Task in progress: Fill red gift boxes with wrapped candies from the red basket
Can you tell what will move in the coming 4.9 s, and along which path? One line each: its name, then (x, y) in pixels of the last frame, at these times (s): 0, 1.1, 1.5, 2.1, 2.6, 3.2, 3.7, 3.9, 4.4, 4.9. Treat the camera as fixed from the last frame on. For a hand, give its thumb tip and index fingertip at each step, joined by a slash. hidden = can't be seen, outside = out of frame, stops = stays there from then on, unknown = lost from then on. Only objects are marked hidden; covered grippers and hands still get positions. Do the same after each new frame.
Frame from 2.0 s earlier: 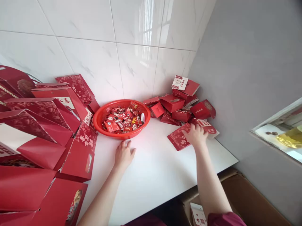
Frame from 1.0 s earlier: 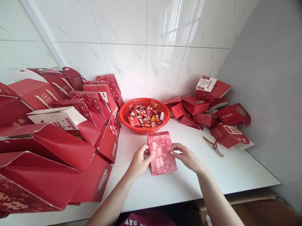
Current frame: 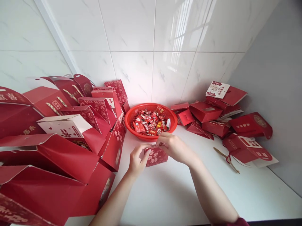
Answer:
red floral-patterned gift box: (156, 155) (157, 159) (156, 159) (158, 157) (155, 164) (160, 182) (168, 199) (166, 194) (178, 220) (163, 176)
red plastic basket of candies: (151, 121) (151, 121) (151, 121) (151, 121) (154, 126) (159, 138) stops
left hand: (149, 151)/(151, 147) (147, 154)/(149, 147) (140, 154)/(151, 149) (145, 155)/(152, 148) (140, 151)/(149, 158) (147, 172)/(156, 171) (157, 199)/(164, 182) (159, 206)/(166, 189) (170, 216)/(176, 210) (152, 179)/(152, 187)
right hand: (164, 145)/(160, 149) (161, 158)/(156, 155) unknown

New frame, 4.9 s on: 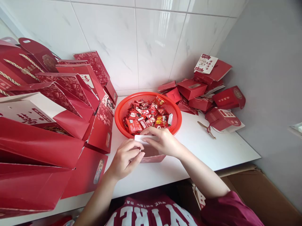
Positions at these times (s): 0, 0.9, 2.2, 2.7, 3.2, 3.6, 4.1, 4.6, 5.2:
red floral-patterned gift box: (151, 151) (149, 153) (150, 151) (151, 150) (150, 153) (143, 156) (146, 155) (149, 147) (148, 145)
left hand: (141, 154)/(142, 161) (137, 158)/(146, 150) (138, 153)/(146, 143) (139, 150)/(148, 142) (138, 157)/(145, 146) (133, 157)/(144, 149) (139, 156)/(148, 149) (139, 146)/(148, 143) (134, 145)/(148, 139)
right hand: (145, 140)/(141, 138) (147, 125)/(140, 121) (204, 162)/(202, 158) unknown

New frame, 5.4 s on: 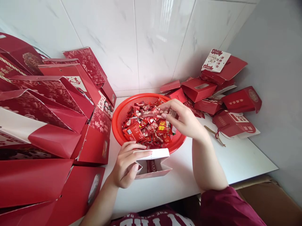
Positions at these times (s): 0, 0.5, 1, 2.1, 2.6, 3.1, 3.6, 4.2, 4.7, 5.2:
red floral-patterned gift box: (152, 164) (152, 164) (153, 165) (153, 171) (152, 171) (152, 173) (151, 170) stops
long red and white snack packet: (150, 114) (146, 116) (148, 117) (152, 169) (147, 169) (146, 165) (148, 171) stops
left hand: (140, 166)/(151, 154) (140, 169)/(152, 154) (140, 167)/(152, 154) (139, 166)/(151, 155) (140, 169)/(150, 153) (140, 171)/(150, 151) (141, 176)/(150, 151) (141, 172)/(151, 150) (141, 176)/(150, 150) (141, 175)/(150, 150)
right hand: (165, 115)/(159, 111) (157, 123)/(152, 121) (156, 133)/(150, 131) (167, 164)/(153, 164) (172, 153)/(160, 161) (160, 166)/(153, 171) (164, 161)/(157, 162) (157, 170)/(161, 176) (159, 164)/(159, 169) (154, 169)/(159, 177)

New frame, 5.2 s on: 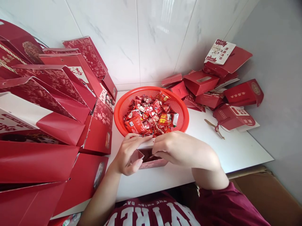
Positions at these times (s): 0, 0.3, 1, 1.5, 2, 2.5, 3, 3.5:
red floral-patterned gift box: (151, 157) (153, 155) (154, 154) (154, 154) (158, 157) (157, 157) (156, 159) (157, 162)
small orange-red wrapped candy: hidden hidden hidden hidden (170, 125) (163, 149) hidden hidden
left hand: (143, 161)/(151, 138) (143, 160)/(152, 139) (143, 159)/(151, 138) (144, 161)/(153, 139) (148, 172)/(157, 146) (147, 162)/(155, 141) (145, 152)/(151, 140) (150, 153)/(154, 149)
right hand: (155, 155)/(159, 162) (168, 139)/(165, 140) (166, 124)/(168, 130) (168, 126)/(165, 129) (172, 124)/(171, 129) (171, 147)/(169, 152) (170, 158)/(161, 135) (172, 155)/(161, 154)

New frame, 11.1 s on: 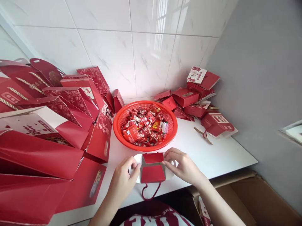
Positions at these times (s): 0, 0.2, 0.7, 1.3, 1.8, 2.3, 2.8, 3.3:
red plastic basket of candies: (145, 126) (145, 126) (145, 126) (145, 126) (145, 126) (145, 126) (147, 126) (181, 134)
red gift box with gold emblem and cord handle: (153, 168) (153, 168) (152, 165) (160, 165) (168, 170) (169, 171) (165, 176) (138, 166)
left hand: (139, 165)/(134, 173) (139, 168)/(133, 177) (139, 165)/(138, 173) (155, 180)/(154, 176) (164, 190)/(163, 190) (165, 188)/(162, 189) (158, 191)/(155, 194) (136, 183)/(128, 187)
right hand: (165, 163)/(167, 165) (164, 163)/(170, 167) (162, 162)/(171, 169) (165, 183)/(163, 175) (177, 165)/(170, 155) (175, 145)/(173, 136) (164, 151)/(163, 144) (206, 163)/(203, 154)

